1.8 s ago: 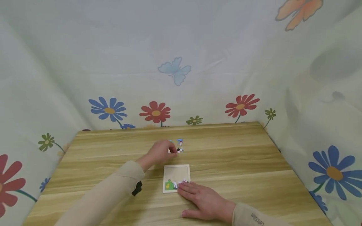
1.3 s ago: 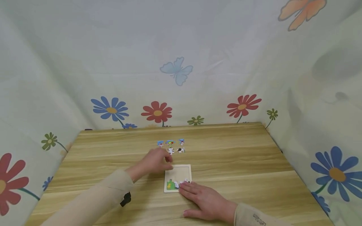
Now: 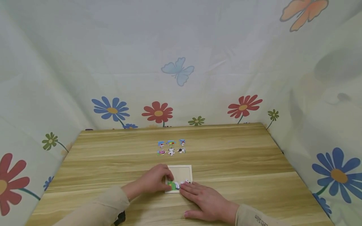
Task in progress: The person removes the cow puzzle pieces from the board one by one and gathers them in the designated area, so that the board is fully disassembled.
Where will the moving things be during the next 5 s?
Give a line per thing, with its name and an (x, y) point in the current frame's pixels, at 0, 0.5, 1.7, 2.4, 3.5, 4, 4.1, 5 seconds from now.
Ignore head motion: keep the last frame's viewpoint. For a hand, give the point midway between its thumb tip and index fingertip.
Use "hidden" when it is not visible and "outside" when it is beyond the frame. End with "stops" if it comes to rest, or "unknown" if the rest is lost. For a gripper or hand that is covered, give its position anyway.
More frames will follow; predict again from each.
green and yellow puzzle piece: (172, 186) (172, 186) (172, 185) (171, 186) (162, 166) (162, 164) stops
left hand: (169, 182) (169, 183) (169, 181) (170, 180) (159, 160) (159, 157) (159, 156) (157, 159)

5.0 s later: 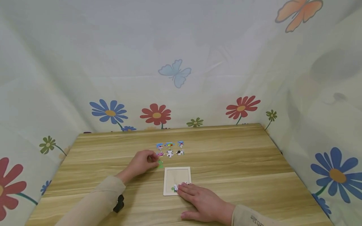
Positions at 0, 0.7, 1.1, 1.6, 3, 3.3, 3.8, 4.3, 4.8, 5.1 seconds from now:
left hand: (156, 161) (162, 163) (170, 172) (172, 177) (172, 184) (172, 186) (173, 186) (173, 184) stops

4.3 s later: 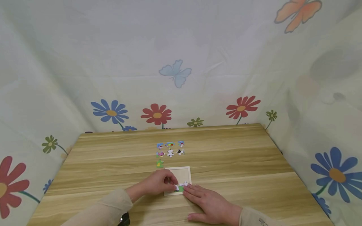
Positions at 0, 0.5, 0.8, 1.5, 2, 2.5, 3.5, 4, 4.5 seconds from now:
puzzle piece with cow front legs and grass: (178, 188) (178, 188) (178, 187) (177, 186) (175, 173) (174, 165) stops
left hand: (173, 184) (173, 183) (174, 182) (173, 180) (170, 168) (168, 160) stops

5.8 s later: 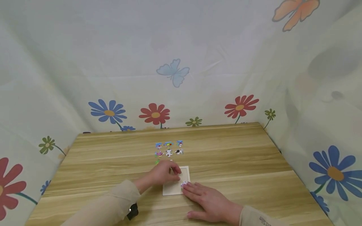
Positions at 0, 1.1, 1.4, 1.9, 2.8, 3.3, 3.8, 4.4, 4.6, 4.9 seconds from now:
puzzle piece with cow hind legs: (184, 184) (185, 186) (185, 186) (185, 186) (186, 186) (186, 186) (185, 179) (184, 168) (184, 165) (183, 162)
left hand: (177, 174) (178, 182) (178, 183) (178, 184) (178, 184) (179, 183) (178, 176) (178, 165) (178, 162) (177, 159)

